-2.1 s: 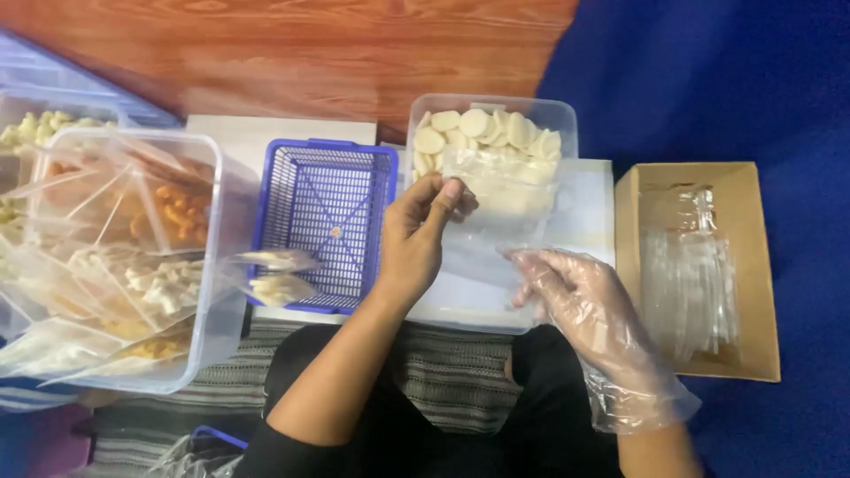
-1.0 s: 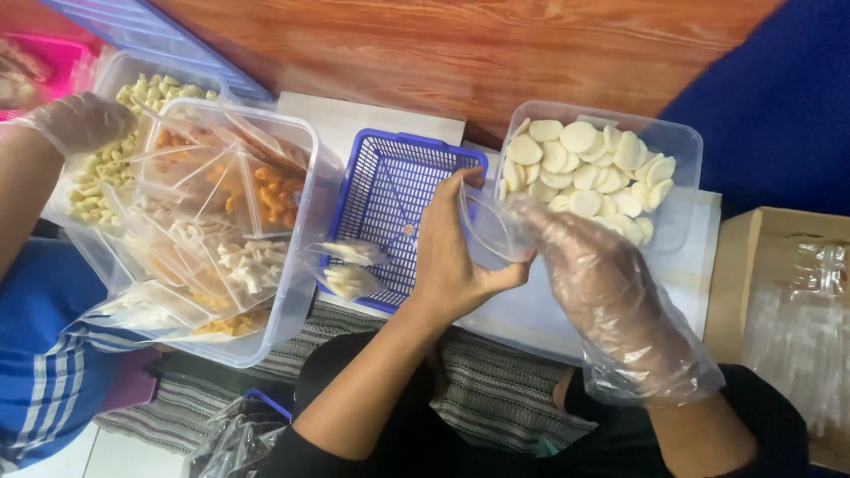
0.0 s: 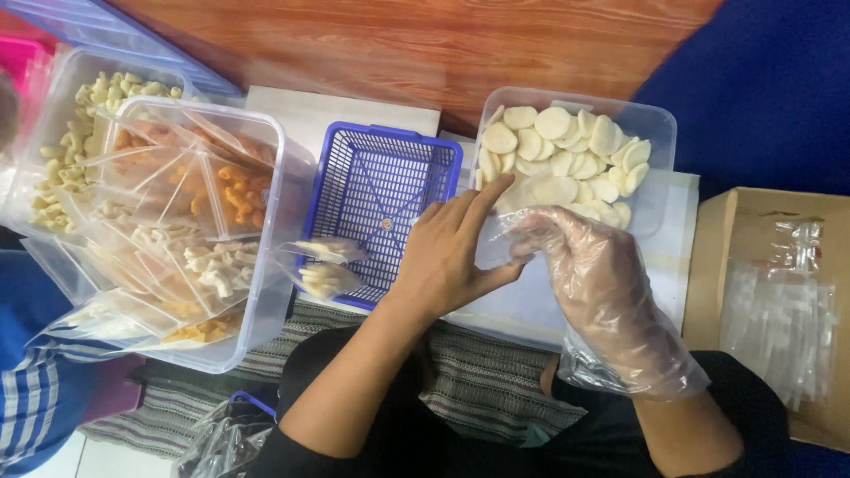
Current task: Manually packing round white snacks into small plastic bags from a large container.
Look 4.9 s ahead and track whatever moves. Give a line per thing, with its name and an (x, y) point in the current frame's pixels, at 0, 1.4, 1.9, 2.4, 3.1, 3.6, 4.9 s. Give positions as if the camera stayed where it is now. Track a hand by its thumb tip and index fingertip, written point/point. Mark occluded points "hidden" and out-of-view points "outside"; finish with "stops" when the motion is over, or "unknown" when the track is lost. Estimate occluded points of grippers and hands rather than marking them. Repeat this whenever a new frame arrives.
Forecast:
small clear plastic bag: (502, 234) (467, 215) (482, 220) (481, 218) (493, 206) (456, 181) (494, 211)
round white snack: hidden hidden (543, 192) (535, 191) (514, 190) hidden hidden
left hand: (518, 258)/(509, 175) (488, 239)/(456, 187) (503, 244)/(473, 194) (500, 243)/(469, 189) (513, 235)/(478, 165) (485, 206)/(441, 151) (513, 245)/(484, 163)
right hand: (510, 227)/(516, 223) (552, 180)/(557, 164) (542, 195)/(556, 171) (536, 185)/(535, 170) (523, 169)/(523, 151) (553, 184)/(558, 158) (527, 194)/(537, 181)

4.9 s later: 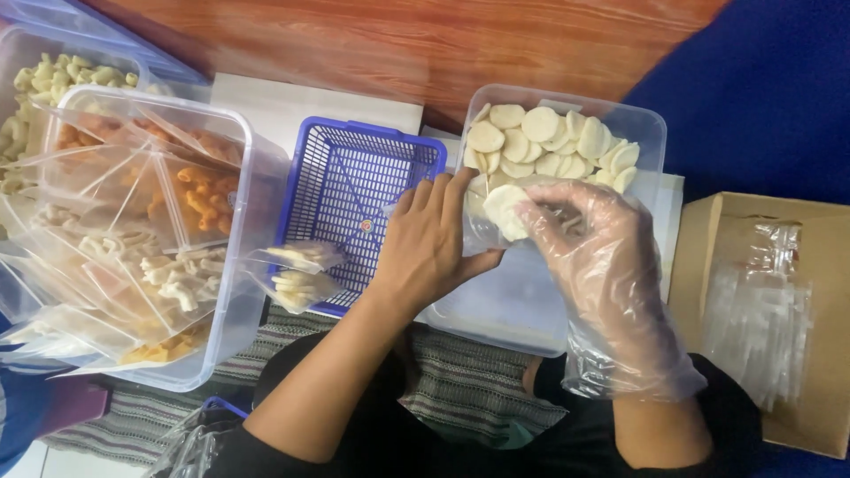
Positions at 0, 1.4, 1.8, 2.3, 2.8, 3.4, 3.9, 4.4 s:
small clear plastic bag: (479, 219) (469, 212) (470, 210) (484, 217) (469, 204) (472, 209) (476, 209) (485, 216)
round white snack: hidden (528, 191) (532, 170) hidden hidden hidden hidden hidden
round white snack: hidden hidden hidden hidden hidden (519, 220) (526, 188) hidden
left hand: (500, 254)/(470, 169) (487, 244)/(446, 171) (488, 246)/(448, 171) (502, 253)/(468, 176) (487, 242)/(445, 165) (489, 247)/(449, 173) (491, 245)/(453, 173) (502, 255)/(466, 179)
right hand: (515, 205)/(526, 191) (534, 184)/(538, 176) (541, 171)/(559, 165) (506, 213)/(504, 206) (534, 205)/(529, 193) (528, 208)/(529, 203) (539, 187)/(543, 176) (513, 192)/(511, 179)

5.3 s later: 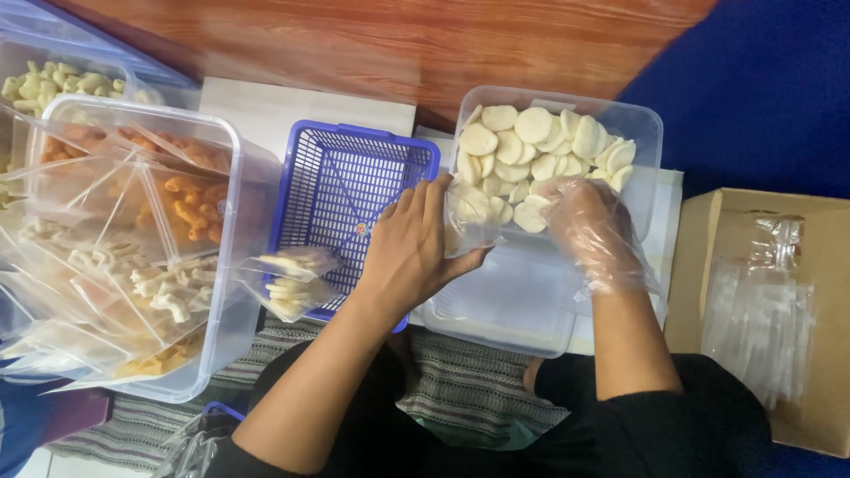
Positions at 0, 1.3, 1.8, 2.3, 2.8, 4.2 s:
small clear plastic bag: (469, 216) (474, 244) (504, 280) (512, 285) (506, 239) (481, 247)
blue plastic basket: (355, 222) (355, 222) (356, 210) (358, 175) stops
round white snack: (534, 214) (476, 258) hidden hidden hidden hidden
left hand: (490, 251)/(446, 179) (494, 307)/(458, 187) (412, 258)/(410, 265) (423, 215)/(411, 221) (548, 298)/(503, 173) (505, 269)/(481, 184)
right hand: (550, 205)/(542, 193) (494, 233)/(475, 192) (517, 256)/(495, 214) (514, 267)/(497, 230) (524, 223)/(525, 171) (486, 253)/(480, 171)

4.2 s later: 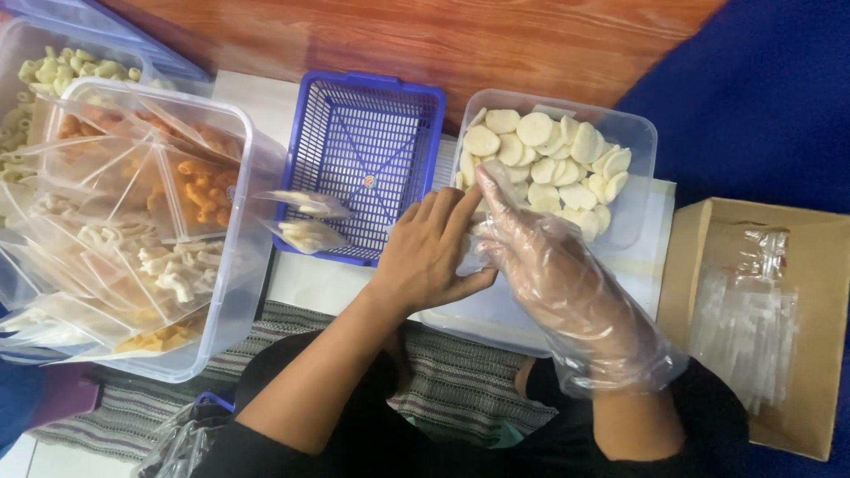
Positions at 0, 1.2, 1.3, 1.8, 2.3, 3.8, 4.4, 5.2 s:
small clear plastic bag: (478, 242) (470, 225) (473, 227) (472, 229) (479, 212) (484, 212) (485, 233) (477, 206)
round white snack: hidden hidden (532, 200) (522, 195) (555, 149) hidden hidden hidden
left hand: (500, 265)/(480, 182) (487, 249)/(460, 196) (489, 254)/(460, 199) (487, 252)/(458, 198) (505, 229)/(468, 168) (519, 242)/(481, 165) (516, 261)/(505, 178) (455, 216)/(443, 174)
right hand: (482, 246)/(480, 167) (525, 210)/(545, 185) (517, 213)/(526, 195) (523, 187)/(521, 173) (557, 156)/(558, 134) (498, 215)/(513, 206) (485, 230)/(485, 243) (529, 225)/(524, 195)

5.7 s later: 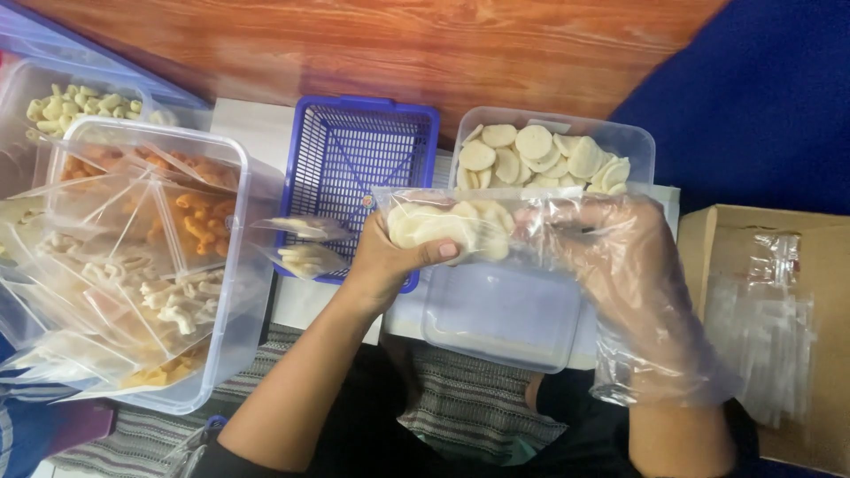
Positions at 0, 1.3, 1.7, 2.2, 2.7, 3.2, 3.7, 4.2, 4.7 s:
small clear plastic bag: (467, 228) (451, 198) (445, 188) (437, 188) (435, 192) (437, 193) (438, 191) (452, 193) (452, 209)
round white snack: hidden hidden hidden hidden hidden hidden (568, 155) (501, 190) (479, 213)
left hand: (455, 251)/(446, 208) (438, 212)/(427, 188) (437, 195)/(417, 179) (435, 194)/(414, 182) (432, 201)/(409, 187) (433, 202)/(413, 187) (438, 197)/(416, 181) (442, 197)/(423, 176) (440, 216)/(420, 188)
right hand: (543, 232)/(546, 220) (572, 247)/(564, 203) (547, 220)/(551, 183) (528, 173)/(545, 149) (540, 175)/(554, 157) (554, 186)/(553, 147) (580, 153)/(587, 131) (526, 186)/(517, 160) (503, 205)/(502, 189)

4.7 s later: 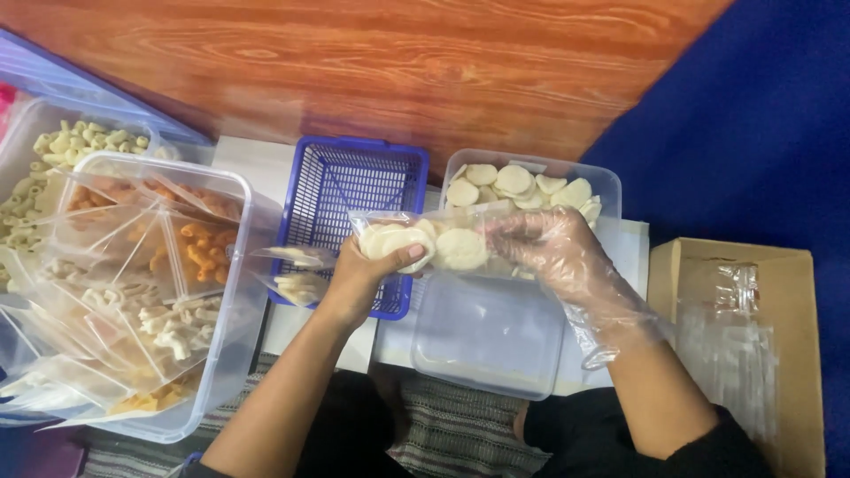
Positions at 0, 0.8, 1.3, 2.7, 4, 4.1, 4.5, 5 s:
small clear plastic bag: (436, 244) (423, 239) (435, 243) (422, 278) (431, 262) (432, 257) (431, 262) (426, 277)
round white snack: (461, 248) (443, 251) (452, 254) hidden hidden hidden hidden hidden
left hand: (425, 250)/(407, 225) (417, 244)/(406, 224) (422, 248)/(418, 229) (414, 234)/(433, 242) (458, 301)/(423, 208) (454, 295)/(424, 217) (443, 293)/(429, 222) (453, 305)/(438, 242)
right hand: (482, 242)/(481, 227) (468, 235)/(489, 228) (472, 236)/(476, 230) (454, 248)/(452, 230) (450, 241)/(443, 221) (446, 247)/(446, 222) (438, 268)/(443, 249) (430, 276)/(436, 273)

